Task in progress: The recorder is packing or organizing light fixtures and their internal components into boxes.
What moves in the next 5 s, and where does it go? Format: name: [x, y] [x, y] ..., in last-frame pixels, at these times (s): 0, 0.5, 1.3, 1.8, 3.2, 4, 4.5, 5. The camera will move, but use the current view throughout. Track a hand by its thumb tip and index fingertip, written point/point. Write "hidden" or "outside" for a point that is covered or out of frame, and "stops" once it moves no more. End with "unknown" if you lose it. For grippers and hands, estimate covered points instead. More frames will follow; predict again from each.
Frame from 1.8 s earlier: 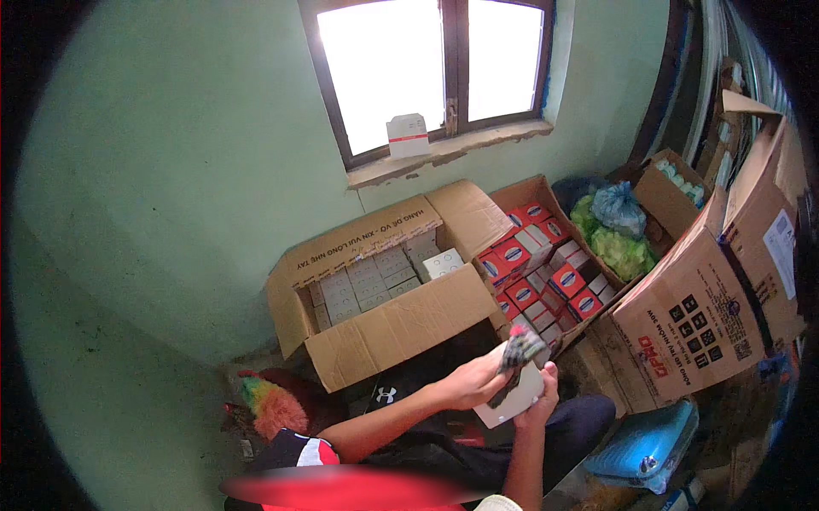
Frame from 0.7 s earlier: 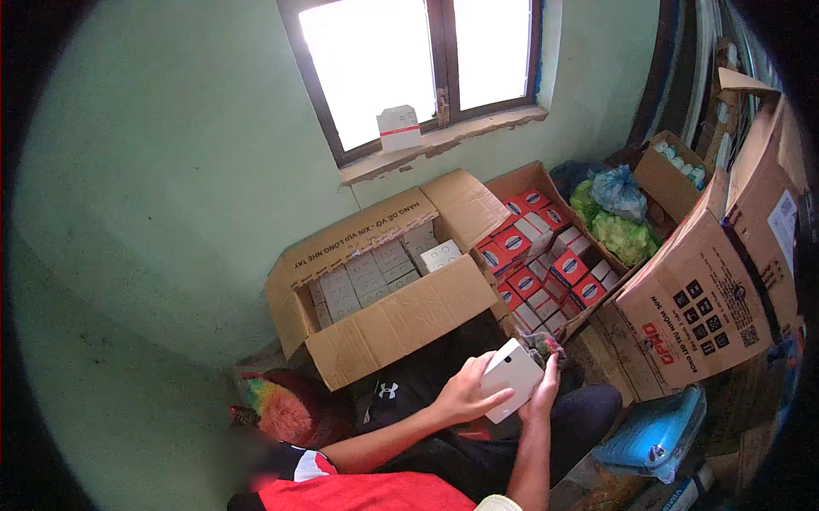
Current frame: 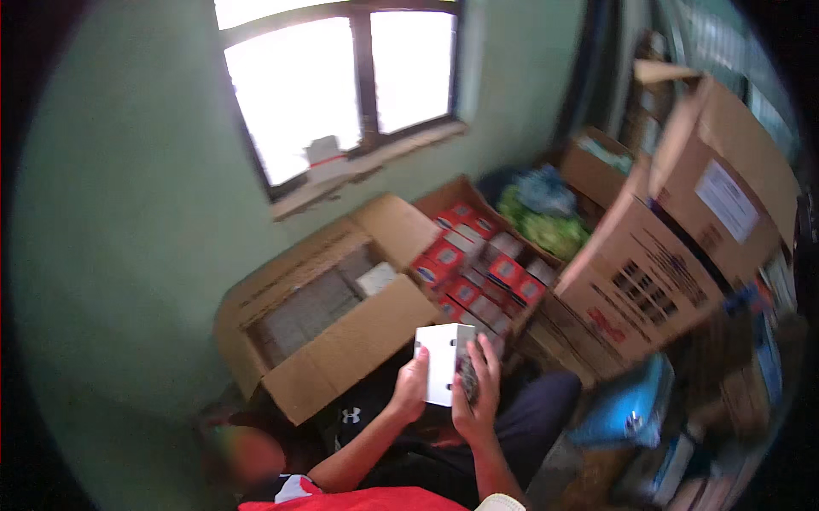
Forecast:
white plastic electrical box: [444, 363] [433, 395] [432, 385] [452, 394] [467, 398] [440, 389] [407, 313] [326, 270]
gray and red patterned cloth: [468, 376] [458, 358] [450, 374] [466, 390] [477, 390] [344, 342] [384, 337] hidden
left hand: [419, 350]/[442, 355] [396, 368]/[422, 367] [398, 361]/[419, 361] [399, 361]/[439, 376] [468, 399]/[475, 371] [357, 351]/[359, 334] [409, 357]/[400, 343] [319, 292]/[301, 275]
right hand: [458, 377]/[470, 346] [451, 357]/[464, 322] [430, 387]/[436, 363] [431, 400]/[439, 389] [462, 387]/[479, 383] [470, 380]/[470, 368] [434, 334]/[443, 325] [483, 335]/[484, 329]

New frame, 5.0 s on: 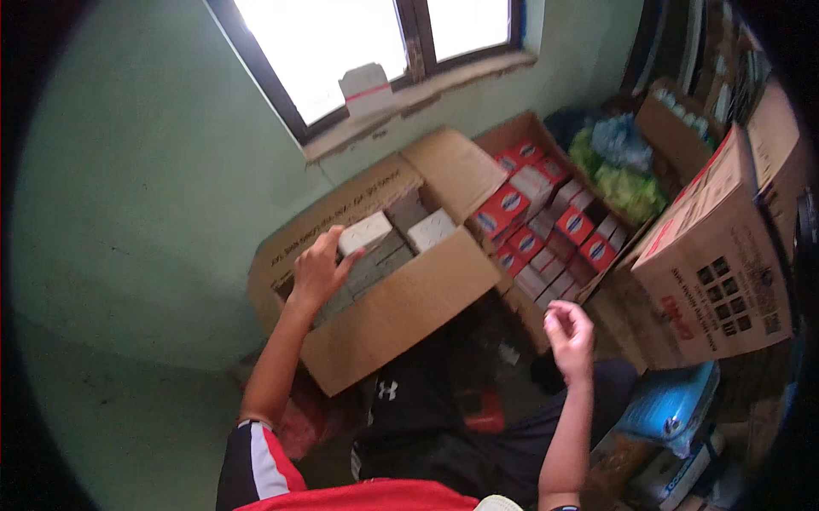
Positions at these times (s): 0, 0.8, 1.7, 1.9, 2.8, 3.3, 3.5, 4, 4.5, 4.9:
white plastic electrical box: [365, 235] [392, 223] [411, 213] stops
white plastic electrical box: [427, 226] [427, 226] [427, 226] [427, 226] [430, 229] [382, 267] [459, 371] [514, 338] stops
gray and red patterned cloth: hidden hidden hidden hidden hidden [351, 305] [394, 364] [492, 287] [540, 348] [508, 278]
left hand: [362, 252]/[342, 232] [382, 233]/[365, 227] [398, 218]/[383, 210] [395, 220]/[382, 209] [413, 231]/[412, 236] [359, 265]/[363, 274] [428, 323]/[432, 331] [504, 317]/[507, 280] [526, 354]/[544, 326] [512, 322]/[526, 292]
right hand: [549, 317]/[550, 309] [528, 331]/[535, 316] [524, 333]/[532, 319] [521, 331]/[529, 317] [521, 334]/[529, 319] [494, 343]/[506, 314] [473, 352]/[482, 318] [559, 318]/[522, 299] [552, 324]/[527, 311] [546, 320]/[524, 305]

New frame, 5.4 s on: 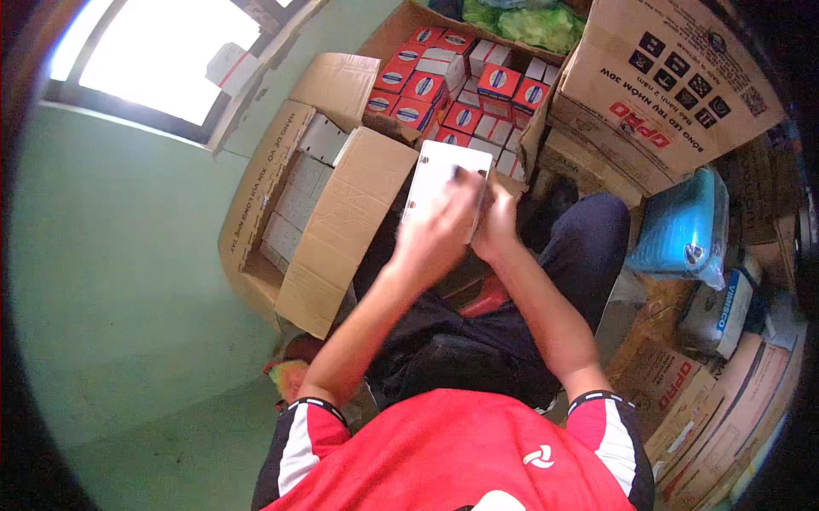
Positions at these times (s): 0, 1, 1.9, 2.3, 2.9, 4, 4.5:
white plastic electrical box: [448, 189] [439, 204] [452, 198] [429, 218] [435, 209] [437, 238] [431, 234]
gray and red patterned cloth: [468, 188] [403, 148] [394, 183] [417, 173] [455, 157] [441, 218] [422, 226]
left hand: [466, 214]/[474, 177] [429, 182]/[430, 146] [385, 170]/[393, 179] [409, 177]/[433, 170] [371, 188]/[404, 198] [407, 225]/[415, 242] [392, 217]/[402, 240]
right hand: [491, 169]/[456, 162] [481, 174]/[447, 169] [495, 174]/[460, 168] [466, 187]/[437, 184] [467, 168]/[451, 176] [444, 207]/[428, 189] [423, 214]/[405, 201]

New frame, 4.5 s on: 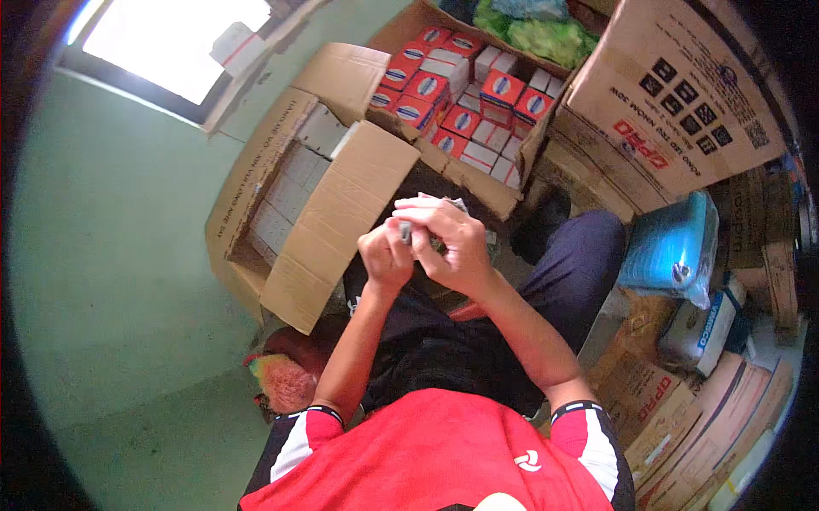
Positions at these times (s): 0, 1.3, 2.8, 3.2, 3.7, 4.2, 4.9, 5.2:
white plastic electrical box: [433, 239] [426, 253] [429, 197] [433, 213] [436, 206] [446, 238] [457, 198] [418, 203]
gray and red patterned cloth: [429, 231] [405, 206] [473, 212] [412, 167] [490, 229] [413, 180] [408, 201] [406, 213]
left hand: [397, 219]/[403, 242] [397, 205]/[407, 210] [448, 214]/[445, 206] [423, 194]/[425, 187] [459, 226]/[461, 219] [397, 185]/[404, 176] [385, 231]/[407, 206] [364, 227]/[393, 201]
right hand: [430, 220]/[414, 205] [419, 269]/[425, 222] [433, 236]/[454, 228] [440, 236]/[457, 233] [438, 238]/[451, 226] [487, 262]/[488, 208] [498, 208]/[473, 182] [459, 206]/[452, 195]

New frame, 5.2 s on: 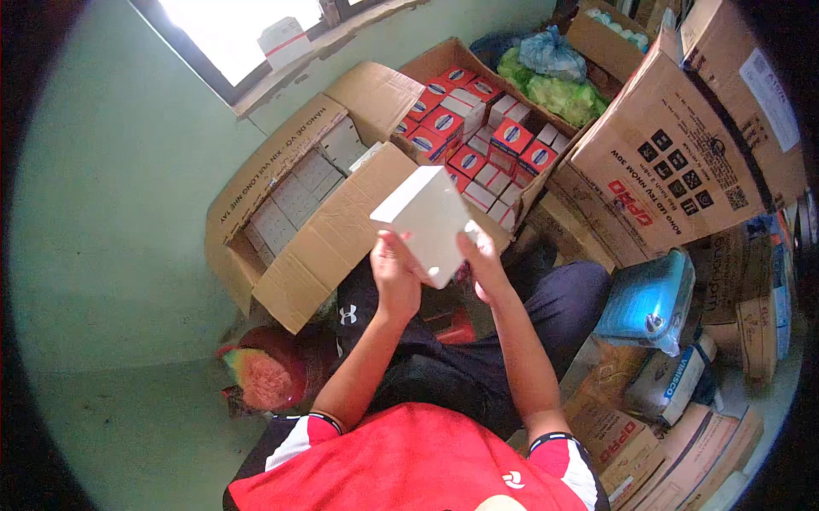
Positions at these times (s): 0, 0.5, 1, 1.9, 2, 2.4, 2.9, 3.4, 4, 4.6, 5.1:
white plastic electrical box: [426, 224] [433, 255] [451, 275] [454, 296] [448, 291] [431, 261] [436, 237] [441, 244] [445, 264] [444, 247] [416, 245]
gray and red patterned cloth: [418, 229] [415, 247] [465, 250] [436, 250] [433, 246] [421, 215] [468, 218] [452, 222] [445, 238] [454, 260] [424, 272]
left hand: [379, 235]/[405, 217] [418, 244]/[436, 256] [418, 260]/[432, 273] [458, 285]/[450, 260] [451, 269]/[442, 259] [431, 223]/[432, 222] [448, 241]/[465, 226] [440, 243]/[451, 235] [452, 239]/[449, 219] [451, 226]/[437, 194] [377, 234]/[436, 222]
right hand: [462, 232]/[455, 223] [445, 231]/[438, 214] [454, 256]/[453, 246] [452, 235]/[434, 222] [456, 243]/[438, 222] [433, 287]/[444, 260] [449, 266]/[465, 251] [452, 272]/[470, 261] [431, 285]/[440, 270] [432, 281]/[432, 265] [412, 307]/[419, 284]

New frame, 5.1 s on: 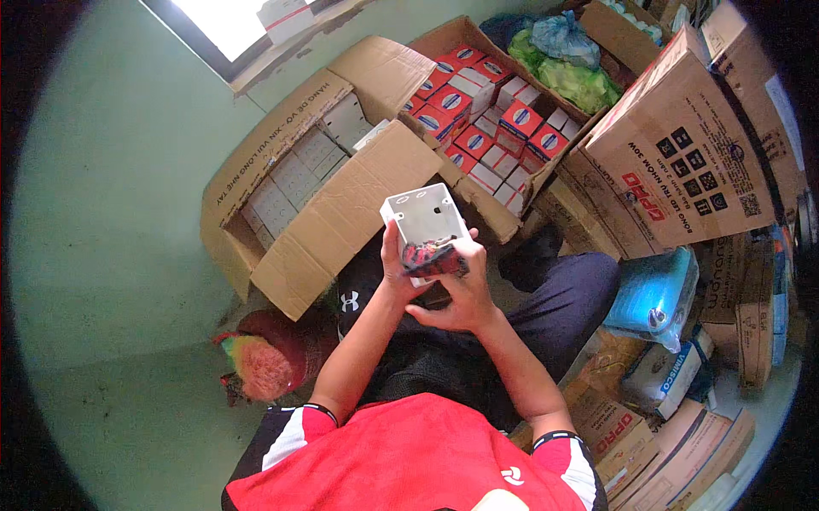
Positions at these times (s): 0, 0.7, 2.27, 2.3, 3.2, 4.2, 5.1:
white plastic electrical box: [426, 229] [443, 259] [449, 239] [447, 241] [418, 226] [407, 234] [403, 318]
gray and red patterned cloth: [434, 258] [456, 231] [448, 224] [445, 221] [424, 232] [402, 261] [533, 291]
left hand: [385, 217]/[448, 204] [417, 228]/[447, 231] [414, 203]/[454, 198] [409, 204]/[452, 199] [384, 213]/[420, 203] [361, 207]/[414, 184] [416, 286]/[439, 301]
right hand: [420, 295]/[429, 270] [445, 250]/[449, 224] [457, 237]/[450, 225] [455, 237]/[449, 224] [441, 246]/[431, 239] [421, 270]/[414, 265] [542, 275]/[529, 278]

